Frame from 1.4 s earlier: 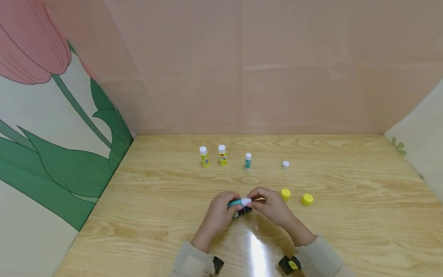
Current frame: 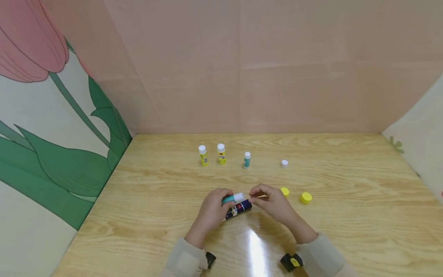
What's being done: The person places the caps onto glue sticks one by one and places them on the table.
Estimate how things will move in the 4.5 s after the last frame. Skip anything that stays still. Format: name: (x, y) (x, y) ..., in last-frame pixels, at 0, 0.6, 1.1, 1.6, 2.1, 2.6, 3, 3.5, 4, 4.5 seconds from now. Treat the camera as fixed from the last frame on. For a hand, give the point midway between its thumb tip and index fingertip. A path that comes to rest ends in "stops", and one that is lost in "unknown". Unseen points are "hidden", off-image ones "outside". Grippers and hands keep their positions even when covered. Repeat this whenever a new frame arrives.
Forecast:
teal glue stick with white cap: (231, 199) (221, 198) (217, 198) (212, 198) (208, 199) (207, 200) stops
left hand: (246, 199) (236, 198) (232, 198) (226, 198) (222, 199) (220, 201) (220, 203) stops
right hand: (261, 197) (275, 197) (282, 197) (289, 198) (297, 196) (301, 196) (304, 196) (307, 197) (309, 198) (310, 200)

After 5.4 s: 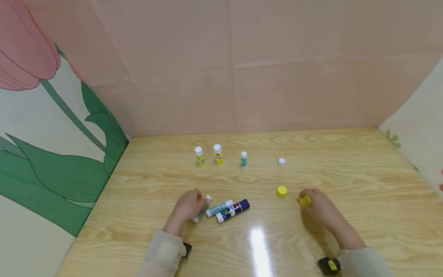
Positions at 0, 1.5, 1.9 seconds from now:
yellow glue stick cap: (305, 202) (295, 198) (292, 197)
left hand: (216, 199) (206, 179) (206, 175)
right hand: (313, 203) (307, 198) (304, 197)

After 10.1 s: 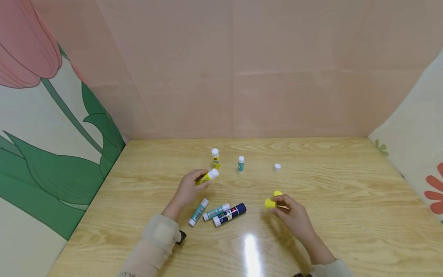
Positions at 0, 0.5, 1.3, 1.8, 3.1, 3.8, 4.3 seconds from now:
yellow glue stick: (207, 177) (213, 184) (219, 191) (223, 194) (230, 202) (232, 204) (233, 205)
yellow glue stick cap: (270, 204) (267, 205) (264, 205) (260, 204) (254, 204) stops
left hand: (221, 177) (227, 183) (233, 191) (237, 194) (245, 202) (246, 203) (248, 206)
right hand: (282, 206) (280, 207) (276, 207) (273, 206) (267, 204) stops

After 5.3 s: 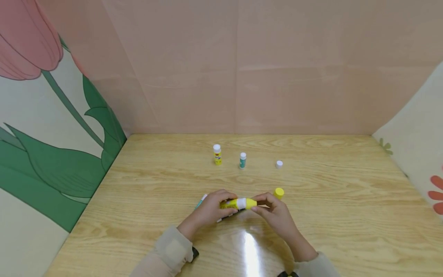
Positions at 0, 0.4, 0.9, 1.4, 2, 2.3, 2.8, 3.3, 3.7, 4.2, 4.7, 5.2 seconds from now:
yellow glue stick: (235, 204) (235, 205) (235, 207) (235, 208) (235, 210) (236, 210) (237, 209) (238, 209) (239, 208) (236, 205) (233, 201) (226, 195)
yellow glue stick cap: (251, 203) (251, 205) (250, 205) (250, 207) (248, 208) (247, 209) (247, 210) (248, 208) (249, 207) (246, 205) (242, 199) (234, 193)
right hand: (264, 204) (263, 205) (263, 206) (262, 207) (260, 209) (260, 209) (259, 210) (261, 209) (262, 207) (264, 204) (272, 202) (281, 199)

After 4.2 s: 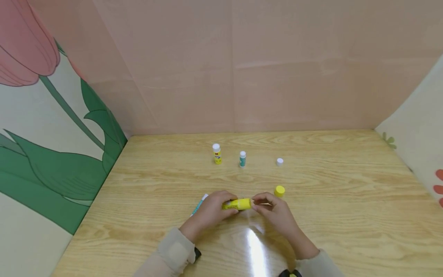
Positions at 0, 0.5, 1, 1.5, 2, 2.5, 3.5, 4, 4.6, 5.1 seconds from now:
yellow glue stick: (236, 205) (233, 200) (226, 195) (218, 190) (215, 188) (209, 188) (200, 191) stops
yellow glue stick cap: (246, 204) (242, 198) (234, 192) (226, 189) (222, 186) (216, 185) (205, 187) stops
yellow glue stick cap: (280, 191) (280, 191) (280, 191) (280, 191) (280, 191) (279, 192) (279, 193) (279, 195) (281, 200) (279, 200)
left hand: (250, 206) (246, 201) (240, 196) (231, 192) (227, 189) (222, 189) (212, 191) (211, 194) stops
right hand: (264, 203) (272, 201) (281, 198) (285, 196) (288, 195) (288, 196) (287, 193) (286, 195) (290, 201) (289, 200)

